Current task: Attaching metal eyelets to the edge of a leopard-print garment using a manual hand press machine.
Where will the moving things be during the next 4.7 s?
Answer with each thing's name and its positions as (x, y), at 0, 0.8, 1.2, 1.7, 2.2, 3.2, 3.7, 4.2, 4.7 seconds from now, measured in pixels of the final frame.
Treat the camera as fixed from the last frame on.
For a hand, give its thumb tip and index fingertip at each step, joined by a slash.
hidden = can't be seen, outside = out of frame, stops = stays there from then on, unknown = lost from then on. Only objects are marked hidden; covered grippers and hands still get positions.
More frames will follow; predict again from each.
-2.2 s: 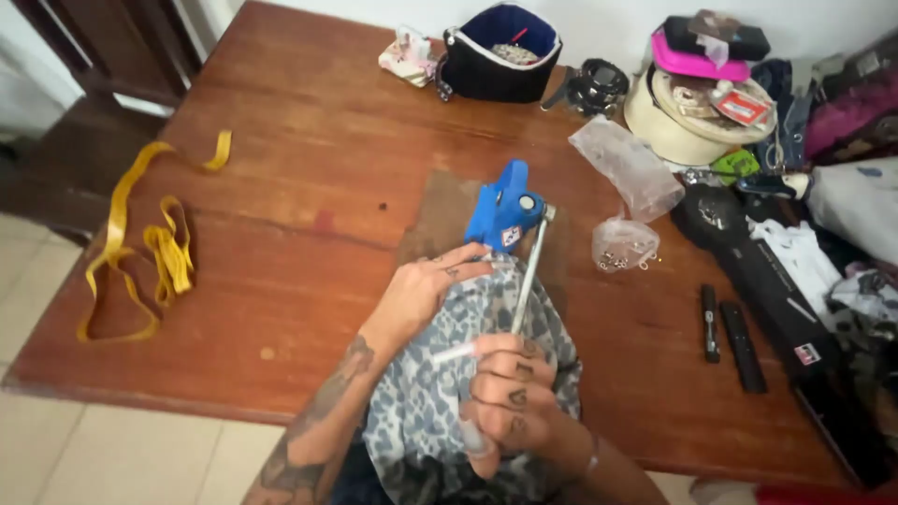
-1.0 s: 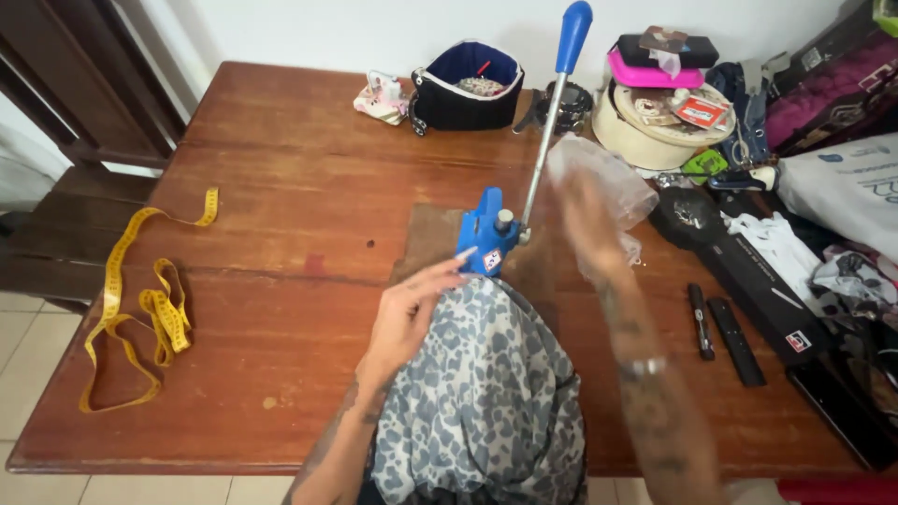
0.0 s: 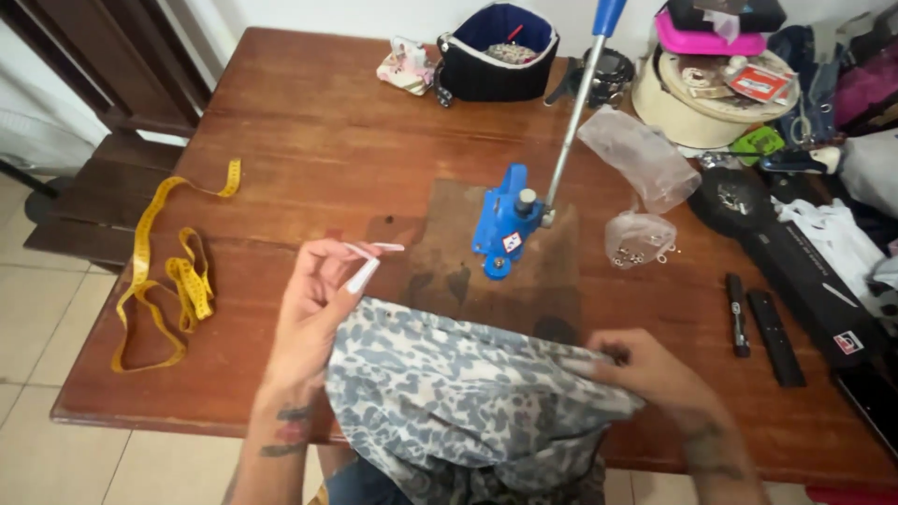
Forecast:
grey leopard-print garment: (474, 407) (512, 407) (523, 393) (526, 398) (527, 398) (524, 401) (526, 402) (523, 404) (508, 401)
small metal eyelet: hidden hidden hidden hidden hidden hidden (684, 322) (604, 281) (497, 252)
left hand: (366, 283)/(346, 255) (424, 330)/(427, 332) (445, 328)/(440, 332) stops
right hand: (582, 376)/(587, 373) (624, 343)/(631, 343) (666, 271)/(675, 279) (623, 246)/(632, 247) (675, 260)/(678, 257) (704, 291)/(700, 303) (673, 320)/(684, 320) (613, 293)/(613, 271) (514, 258)/(550, 229)

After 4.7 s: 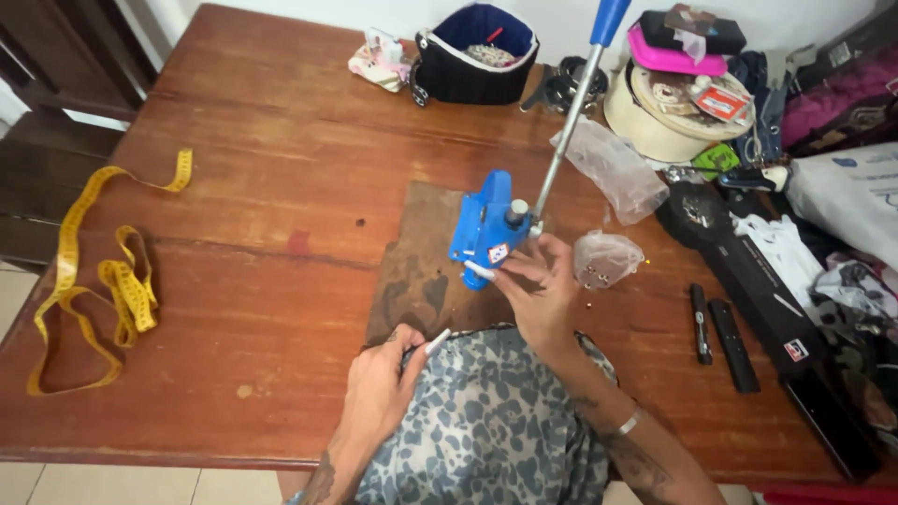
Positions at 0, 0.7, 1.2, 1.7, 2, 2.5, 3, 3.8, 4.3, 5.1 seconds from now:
grey leopard-print garment: (484, 421) (478, 436) (482, 436) (470, 407) (474, 396) (475, 395) (477, 393) (484, 401) (487, 413) (444, 413)
metal press lever with blue handle: (578, 101) (578, 101) (578, 101) (578, 101) (578, 101) (578, 101) (578, 101) (578, 101) (610, 116) (510, 385)
left hand: (423, 348)/(419, 350) (426, 334)/(430, 340) (451, 336)/(450, 324) (454, 282)/(456, 290) (454, 263)/(452, 276) (457, 267)/(453, 278) (460, 279)/(476, 247) (442, 305)/(482, 295) (447, 308)/(482, 296) (431, 316)/(479, 299)
right hand: (494, 272)/(532, 244) (513, 332)/(510, 314) (502, 328)/(499, 337) (505, 291)/(495, 300) (504, 273)/(501, 281) (500, 277)/(499, 286) (494, 274)/(494, 289) (526, 290)/(514, 276) outside (463, 489)/(492, 497)

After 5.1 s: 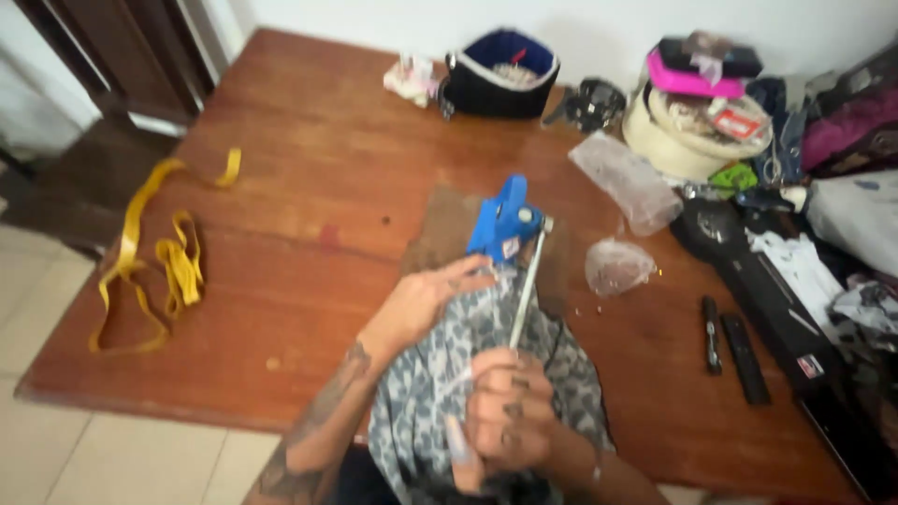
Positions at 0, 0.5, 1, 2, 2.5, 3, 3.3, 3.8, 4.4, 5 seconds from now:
grey leopard-print garment: (456, 386) (495, 386) (495, 378) (477, 387) (491, 400) (477, 395) (476, 400) (476, 396) (474, 406) (483, 401)
metal press lever with blue handle: (515, 341) (601, 101) (594, 104) stops
small metal eyelet: (599, 310) (599, 310) (599, 310) (599, 310) (600, 304) (601, 297) (515, 264) (490, 256) hidden hidden
left hand: (448, 297)/(494, 283) (443, 286)/(496, 279) (452, 255)/(451, 221) (402, 262)/(402, 278) (431, 298)/(425, 319) (422, 296)/(410, 319) (422, 297)/(416, 318) (424, 296)/(418, 317) (460, 295)/(460, 310) (472, 280)/(467, 299)
right hand: (469, 420)/(495, 437) outside (540, 245)/(531, 253) (534, 318)/(540, 311) (615, 309)/(635, 305) (605, 304)/(609, 299) (523, 276)/(528, 267) (491, 266)/(500, 254) (502, 316)/(486, 310) (512, 295)/(504, 301)

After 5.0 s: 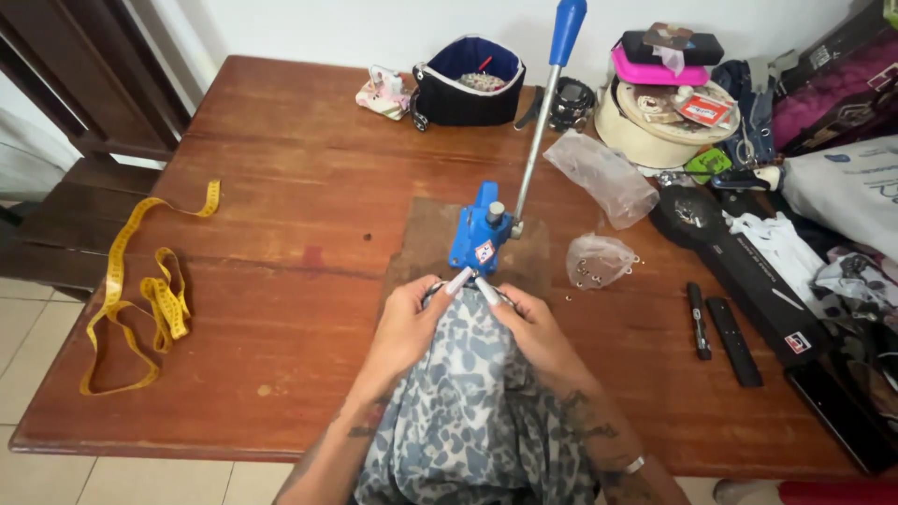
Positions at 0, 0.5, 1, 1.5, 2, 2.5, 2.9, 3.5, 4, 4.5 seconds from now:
grey leopard-print garment: (470, 407) (460, 391) (465, 387) (468, 390) (466, 392) (467, 392) (467, 389) (432, 391) (447, 384) (476, 385)
metal press lever with blue handle: (544, 111) (544, 111) (544, 111) (544, 111) (544, 111) (544, 111) (550, 124) (499, 341) (507, 276) (545, 109)
left hand: (449, 288)/(446, 308) (448, 259)/(447, 276) (453, 254)/(445, 271) (456, 267)/(457, 242) (438, 295)/(470, 283) (435, 296)/(470, 286) (420, 303)/(468, 286) (426, 302)/(465, 288) (421, 302)/(469, 284) (427, 295)/(472, 282)
right hand: (490, 300)/(482, 306) (491, 274)/(482, 280) (484, 268)/(487, 281) (485, 267)/(492, 287) (487, 270)/(482, 279) (537, 196)/(546, 183) (581, 16)/(546, 104) (466, 426)/(468, 424) (479, 354)/(505, 338) (596, 9)/(534, 24)

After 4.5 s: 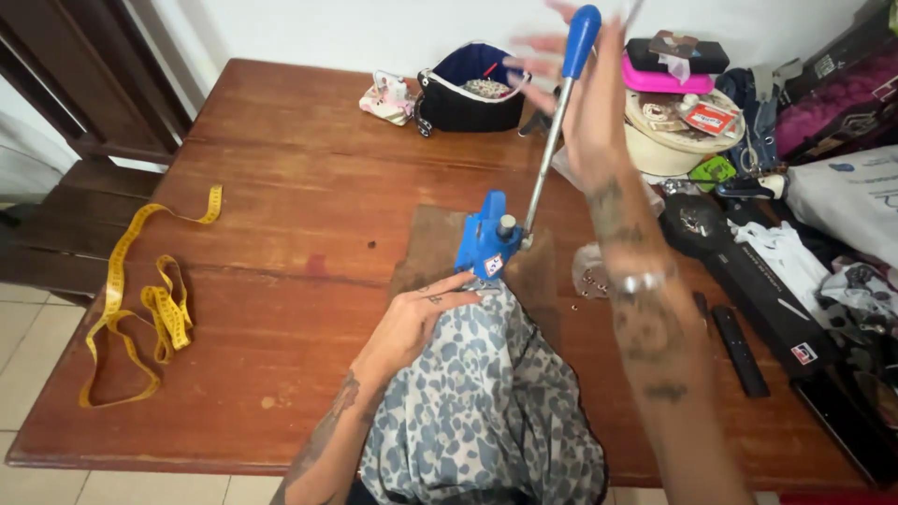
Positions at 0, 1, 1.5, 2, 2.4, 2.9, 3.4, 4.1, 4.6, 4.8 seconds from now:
grey leopard-print garment: (481, 403) (468, 410) (477, 425) (471, 420) (470, 420) (471, 417) (469, 417) (458, 416) (460, 424) (460, 433)
small metal eyelet: (574, 307) (574, 307) (574, 307) hidden hidden hidden (588, 296) (478, 277) hidden hidden
left hand: (431, 308)/(477, 296) (395, 294)/(393, 307) (427, 353)/(412, 345) (394, 338)/(391, 343) (386, 340)/(387, 349) (387, 337)/(392, 349) (388, 338)/(392, 349) (385, 335)/(390, 349) (396, 342)/(388, 345) (420, 347)/(404, 345)
right hand: (613, 26)/(547, 37) (533, 334)/(528, 320) (546, 340)/(548, 341) (574, 296)/(588, 297) (572, 313)/(585, 310) (589, 311)/(613, 310) (595, 300)/(595, 300) (490, 283)/(515, 254) (511, 298)/(530, 276) (499, 338)/(496, 318)

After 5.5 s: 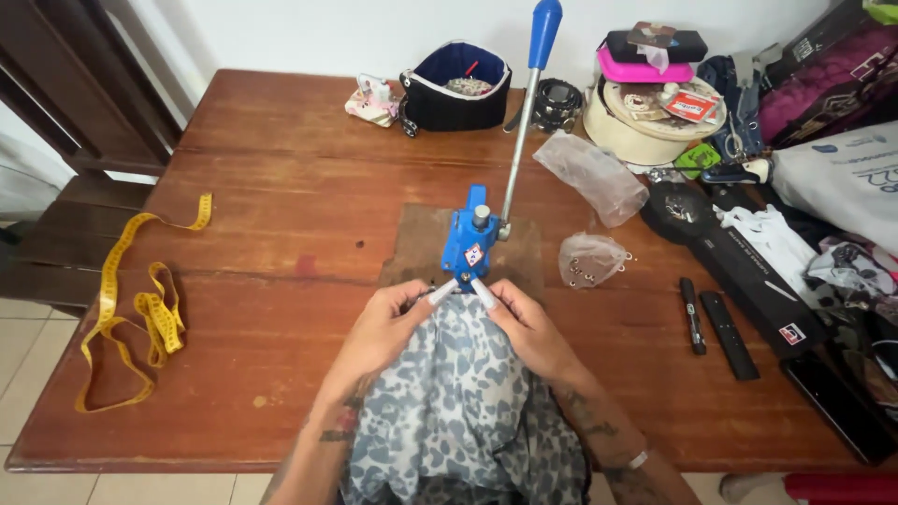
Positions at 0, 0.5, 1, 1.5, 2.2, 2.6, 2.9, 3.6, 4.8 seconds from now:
grey leopard-print garment: (460, 404) (462, 389) (462, 385) (460, 387) (460, 386) (462, 387) (464, 388) (462, 397) (427, 409)
metal press lever with blue handle: (526, 114) (526, 114) (526, 114) (526, 114) (526, 114) (526, 114) (526, 114) (526, 114) (476, 330)
left hand: (436, 301)/(432, 319) (443, 268)/(439, 288) (437, 259)/(431, 275) (437, 263)/(432, 281) (439, 264)/(433, 283) (444, 269)/(437, 285) (446, 278)/(439, 270) (432, 305)/(468, 288) (409, 313)/(458, 293)
right hand: (490, 301)/(482, 309) (485, 285)/(476, 286) (482, 271)/(484, 271) (484, 274)/(488, 275) (482, 275)/(488, 278) (479, 275)/(484, 279) (478, 276)/(482, 283) (478, 281)/(483, 275) (421, 401)/(455, 432)

